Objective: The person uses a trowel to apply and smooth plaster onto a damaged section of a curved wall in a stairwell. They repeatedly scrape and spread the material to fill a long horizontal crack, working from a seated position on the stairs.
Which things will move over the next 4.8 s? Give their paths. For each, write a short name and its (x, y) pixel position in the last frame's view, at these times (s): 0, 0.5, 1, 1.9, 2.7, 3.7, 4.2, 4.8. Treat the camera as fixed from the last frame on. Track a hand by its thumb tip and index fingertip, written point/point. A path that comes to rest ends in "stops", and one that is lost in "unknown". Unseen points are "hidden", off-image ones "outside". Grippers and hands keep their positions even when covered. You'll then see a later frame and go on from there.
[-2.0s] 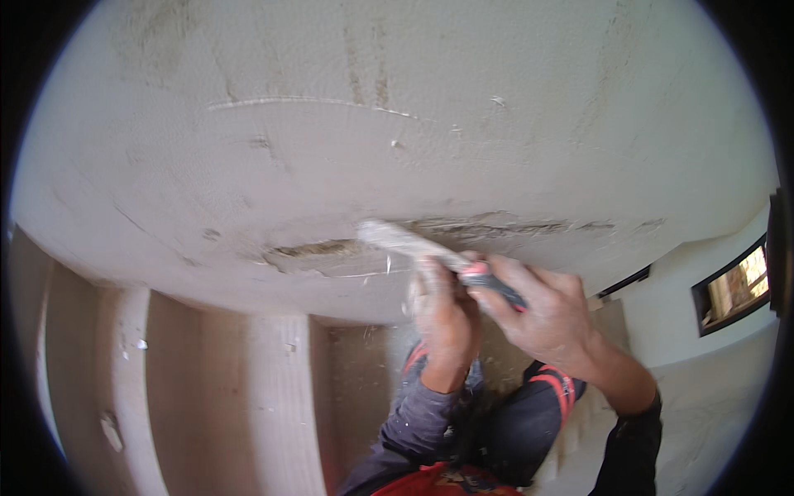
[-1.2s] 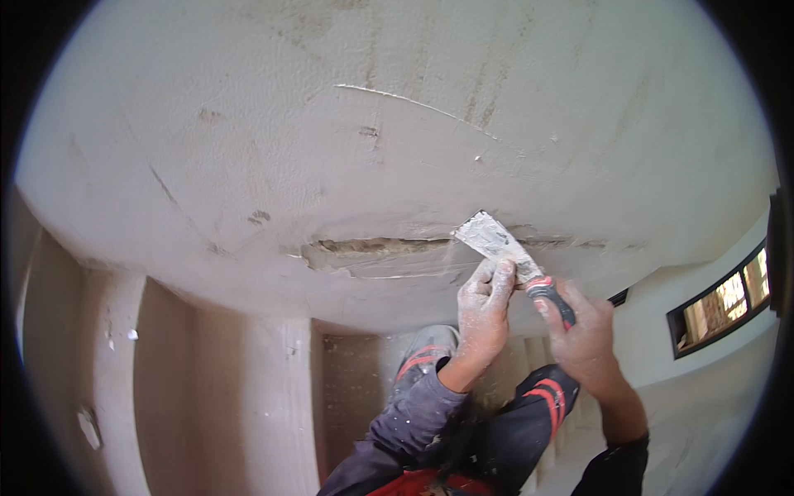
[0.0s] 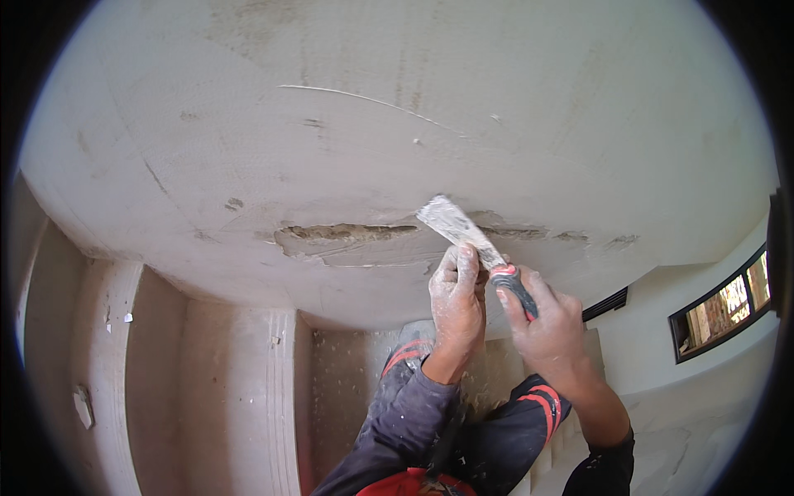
putty knife with black and red handle: (486, 253) (434, 257) (481, 265) (480, 250) (477, 261) (439, 254) (457, 253) (435, 251)
left hand: (460, 249)/(484, 249) (405, 251)/(431, 253) (458, 260)/(475, 262) (447, 243)/(469, 249) (444, 253)/(468, 261) (412, 243)/(433, 252) (429, 243)/(445, 257) (406, 242)/(426, 254)
right hand: (502, 294)/(515, 274) (460, 298)/(471, 277) (483, 286)/(489, 265) (474, 265)/(491, 266) (471, 276)/(486, 280) (443, 270)/(458, 275) (455, 272)/(471, 278) (438, 270)/(452, 276)

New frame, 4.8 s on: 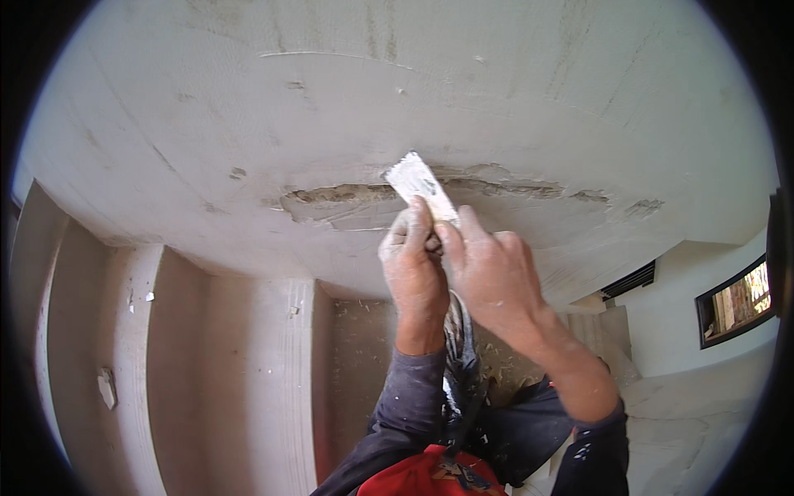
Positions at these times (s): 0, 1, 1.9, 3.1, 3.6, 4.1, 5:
putty knife with black and red handle: (444, 212) (438, 198) (517, 375) (543, 380) (701, 291) (678, 235) (668, 250)
left hand: (414, 203)/(436, 215) (403, 190)/(430, 203) (443, 352)/(446, 358) (510, 372)/(528, 351) (454, 329)/(445, 301) stops
right hand: (447, 231)/(464, 238) (445, 219)/(462, 225) (511, 382)/(508, 383) (518, 396)/(546, 368) (712, 282)/(718, 286) (690, 218)/(693, 234) (678, 219)/(679, 232)

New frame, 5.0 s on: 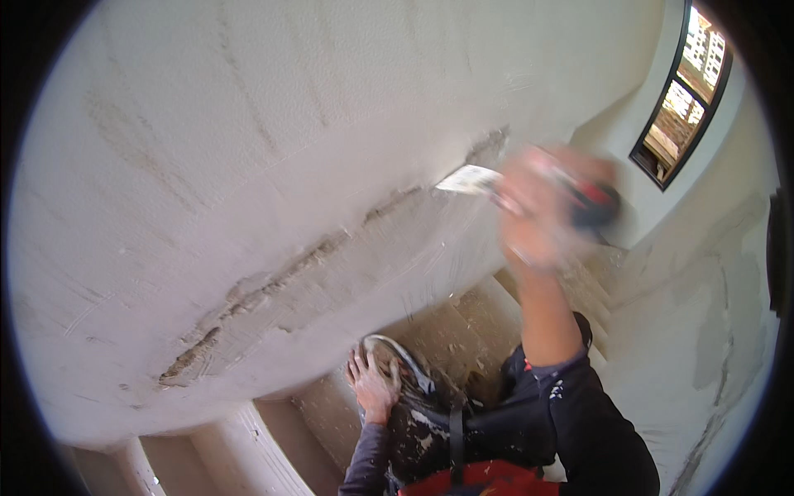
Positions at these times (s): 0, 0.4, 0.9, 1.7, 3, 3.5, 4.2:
putty knife with black and red handle: (521, 191) (528, 193) (536, 199) (523, 162) (537, 184) (556, 194) (521, 177)
right hand: (511, 141)/(525, 155) (508, 157)/(515, 177) (507, 141)/(521, 162) (497, 135)/(510, 143) (551, 166)/(557, 173) (532, 147)/(550, 157) (505, 143)/(516, 158)

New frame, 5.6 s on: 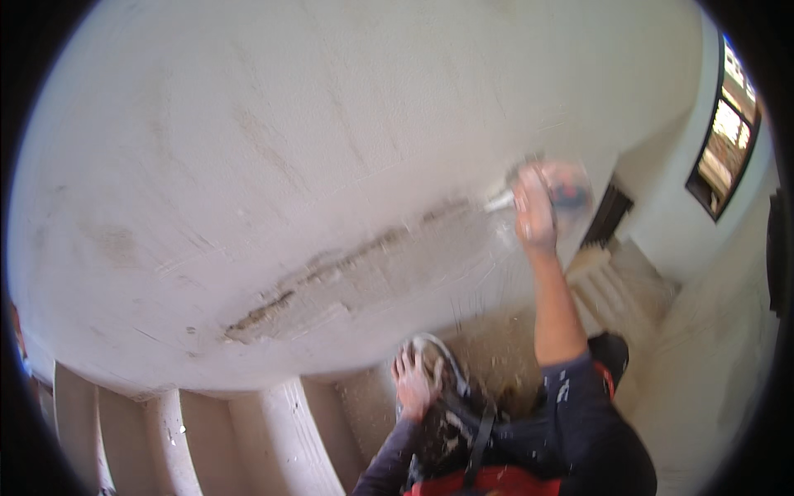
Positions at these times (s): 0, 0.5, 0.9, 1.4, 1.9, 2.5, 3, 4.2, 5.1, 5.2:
putty knife with black and red handle: (536, 198) (550, 218) (565, 192) (541, 198) (588, 213) (588, 293) (605, 334) (540, 285) (538, 300) (539, 300)
left hand: (443, 363)/(422, 347) (444, 359)/(423, 347) (443, 359)/(421, 346) (443, 360)/(423, 347) (442, 353)/(424, 339) (543, 310)/(534, 287) (563, 336)/(560, 317) (451, 355)/(435, 327) stops
right hand: (541, 193)/(549, 192) (545, 170)/(564, 170) (551, 198)/(568, 188) (550, 185)/(567, 175) (572, 191)/(582, 195) (575, 300)/(582, 284) (585, 339)/(597, 324) (524, 295)/(531, 280) (526, 314)/(531, 296) (526, 314)/(531, 296)

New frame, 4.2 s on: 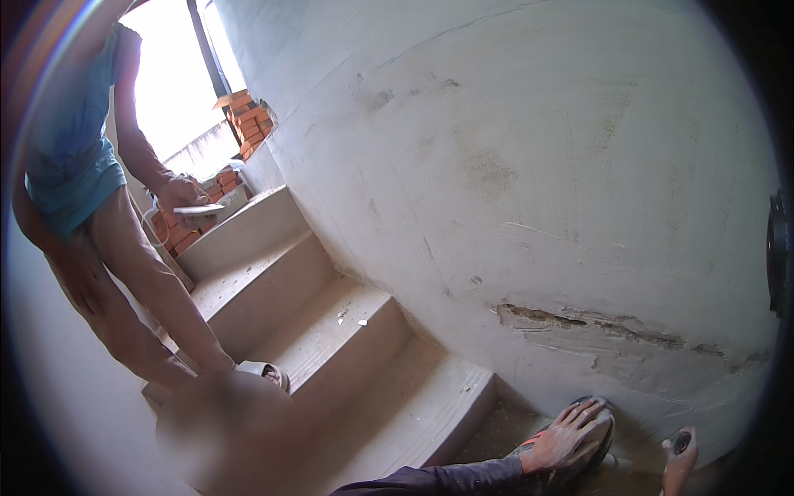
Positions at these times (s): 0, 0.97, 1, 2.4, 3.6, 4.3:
putty knife with black and red handle: (681, 443) (670, 454) (670, 454) hidden (725, 415) hidden
right hand: (667, 440)/(680, 433) (654, 457)/(669, 447) (654, 457)/(668, 447) unknown

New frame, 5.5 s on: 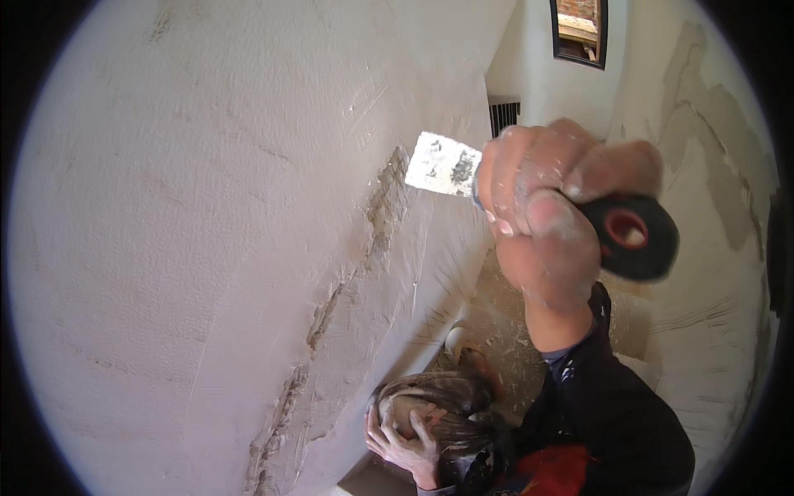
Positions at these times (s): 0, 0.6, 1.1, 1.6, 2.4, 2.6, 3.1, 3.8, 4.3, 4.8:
putty knife with black and red handle: (521, 193) (468, 157) (491, 184) (497, 347) (415, 318) (409, 316) (391, 320) (392, 325) (388, 309) (378, 293)
left hand: (412, 409)/(389, 406) (413, 406)/(388, 405) (416, 404)/(391, 400) (445, 367)/(477, 351) (407, 316)/(408, 328) (395, 301)/(399, 321) (377, 306)/(381, 328) (379, 313)/(383, 332) (377, 301)/(376, 328) (370, 284)/(369, 308)
right hand: (508, 197)/(538, 186) (458, 189)/(478, 170) (451, 199)/(472, 190) (507, 440)/(518, 404) (445, 359)/(427, 350) (420, 332)/(401, 332) (404, 329)/(380, 330) (407, 338)/(384, 342) (405, 340)/(381, 336) (402, 320)/(372, 311)

